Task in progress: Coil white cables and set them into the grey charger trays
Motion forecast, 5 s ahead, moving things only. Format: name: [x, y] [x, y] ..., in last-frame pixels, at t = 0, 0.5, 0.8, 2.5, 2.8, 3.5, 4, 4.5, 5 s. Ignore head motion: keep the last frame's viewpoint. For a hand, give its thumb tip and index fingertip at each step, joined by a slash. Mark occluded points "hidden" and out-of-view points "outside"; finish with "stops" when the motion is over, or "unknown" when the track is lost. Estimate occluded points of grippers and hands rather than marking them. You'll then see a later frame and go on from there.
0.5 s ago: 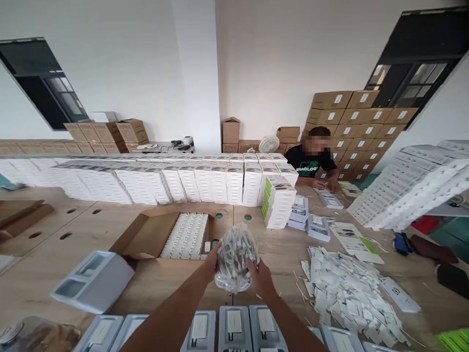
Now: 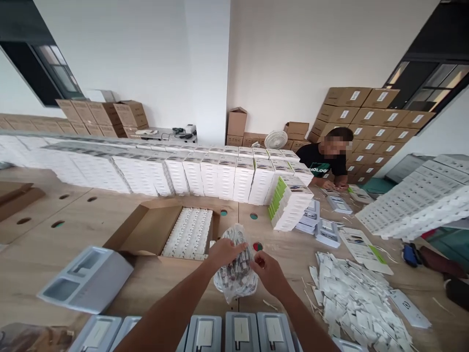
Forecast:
clear plastic bag of white cables: [236, 264] [232, 261] [230, 262] [274, 252] [249, 255] [243, 261] [246, 268] stops
left hand: [245, 241]/[232, 253] [231, 231]/[226, 244] [231, 234]/[223, 246] [263, 250]/[257, 243] [243, 256]/[237, 246] [242, 250]/[235, 255] [242, 263]/[236, 268] [247, 268]/[239, 276] [242, 269]/[239, 275]
right hand: [252, 261]/[258, 266] [245, 259]/[249, 264] [241, 254]/[241, 256] unknown

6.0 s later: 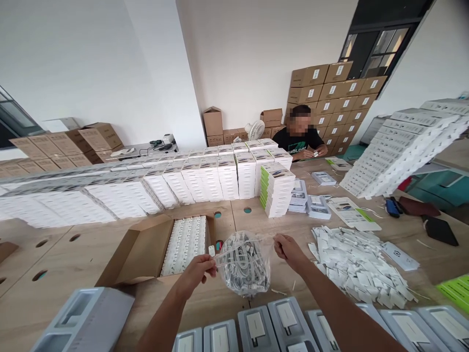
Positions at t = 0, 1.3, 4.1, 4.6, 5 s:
clear plastic bag of white cables: [244, 263] [243, 216] [248, 232] stops
white charging cable: hidden hidden [295, 264] outside outside
left hand: [218, 261]/[216, 269] [262, 221]/[255, 223] unknown

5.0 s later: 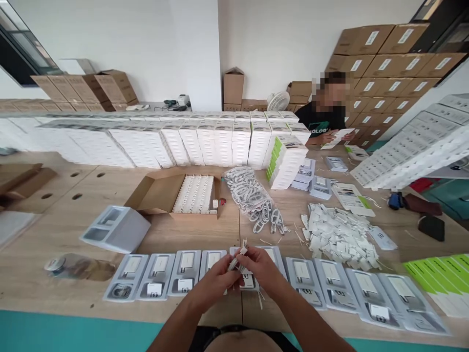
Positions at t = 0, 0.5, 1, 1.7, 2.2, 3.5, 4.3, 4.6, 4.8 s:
left hand: [242, 270]/[242, 268] [236, 256]/[238, 270] [233, 251]/[228, 268] [233, 253]/[235, 265] [233, 263]/[232, 256] [233, 257]/[235, 265] [234, 258]/[235, 266] [231, 253]/[232, 265] [235, 258]/[235, 269]
right hand: [239, 255]/[233, 258] [249, 248]/[247, 233] [252, 256]/[251, 258] [241, 253]/[240, 258] [250, 252]/[245, 238] [241, 248]/[241, 252] [239, 253]/[237, 248] [238, 259]/[236, 255] [242, 267]/[241, 263]

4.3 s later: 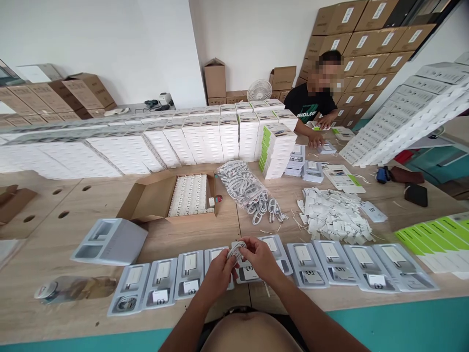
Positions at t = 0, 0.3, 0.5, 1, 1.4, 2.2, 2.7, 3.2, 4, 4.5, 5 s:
white charging cable: [237, 250] [238, 251] [241, 260] [190, 319] [144, 311] [157, 296] stops
white charging cable: hidden hidden hidden hidden hidden hidden [278, 214] [278, 214] [287, 212] [234, 243] [236, 265]
left hand: [236, 254]/[237, 262] [232, 250]/[234, 262] [236, 254]/[237, 266] [186, 322]/[192, 317] [132, 332]/[139, 314] [142, 336]/[150, 310] [208, 317]/[212, 297] [230, 282]/[234, 280] [255, 266]/[263, 270] [237, 246]/[243, 252] [227, 254]/[231, 256]
right hand: [240, 249]/[237, 244] [239, 256]/[237, 252] [244, 263]/[243, 259] [200, 311]/[199, 313] [157, 308]/[153, 312] [183, 292]/[175, 287] [281, 213]/[282, 212] [281, 202]/[281, 200] [286, 207]/[289, 207] [248, 247]/[248, 248] [244, 260]/[240, 263]

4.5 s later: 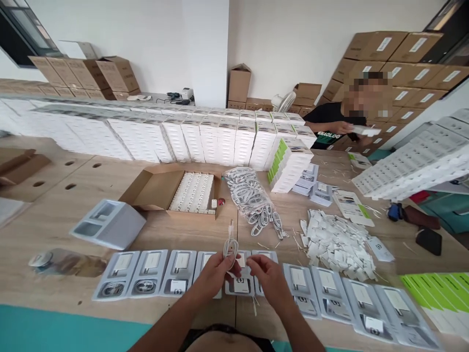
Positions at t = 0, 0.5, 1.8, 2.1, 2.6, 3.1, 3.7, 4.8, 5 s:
white charging cable: [231, 250] [228, 275] [223, 266] [229, 260] [230, 266] [229, 264] [222, 257] [220, 292] [213, 311]
left hand: [236, 255]/[239, 263] [225, 263]/[228, 265] [219, 253]/[224, 255] [222, 254]/[225, 252] [221, 258]/[226, 271] [225, 265]/[228, 267] [219, 257]/[226, 254] [221, 291]/[224, 289] [208, 306]/[215, 300]
right hand: [246, 259]/[245, 259] [242, 273]/[237, 275] [231, 271]/[236, 276] [227, 265]/[233, 256] [230, 271]/[232, 273] [242, 266]/[236, 266] [228, 248]/[228, 254] [232, 285]/[233, 284] [221, 304]/[223, 303]

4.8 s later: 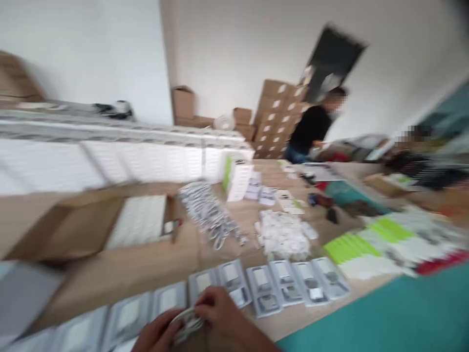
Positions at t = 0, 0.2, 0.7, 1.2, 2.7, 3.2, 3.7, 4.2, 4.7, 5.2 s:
white charging cable: [188, 324] outside outside outside hidden hidden [135, 343] stops
white charging cable: [237, 235] [237, 235] [237, 235] [237, 235] hidden hidden [225, 289] [227, 290] [226, 286] [227, 294]
left hand: [190, 323]/[194, 319] [177, 350]/[185, 338] outside outside unknown
right hand: [202, 311]/[204, 309] [192, 339]/[194, 337] [163, 335]/[159, 335] outside unknown

